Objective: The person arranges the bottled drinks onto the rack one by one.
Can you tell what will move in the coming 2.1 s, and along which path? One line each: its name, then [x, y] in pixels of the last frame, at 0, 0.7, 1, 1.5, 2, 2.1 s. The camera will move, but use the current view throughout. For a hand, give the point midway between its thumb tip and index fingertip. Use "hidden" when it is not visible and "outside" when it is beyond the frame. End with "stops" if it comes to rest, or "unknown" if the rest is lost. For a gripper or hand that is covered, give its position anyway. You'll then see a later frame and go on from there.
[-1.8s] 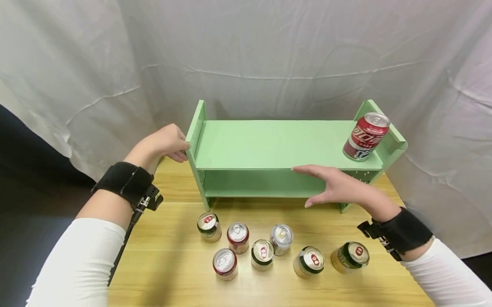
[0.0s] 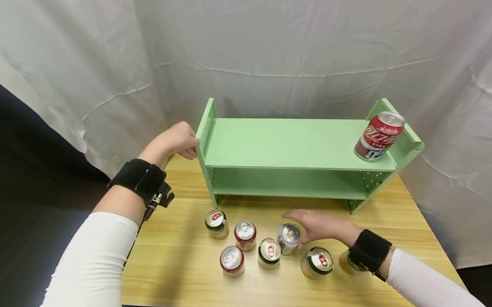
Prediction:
right hand: [292, 231] [286, 237] stops

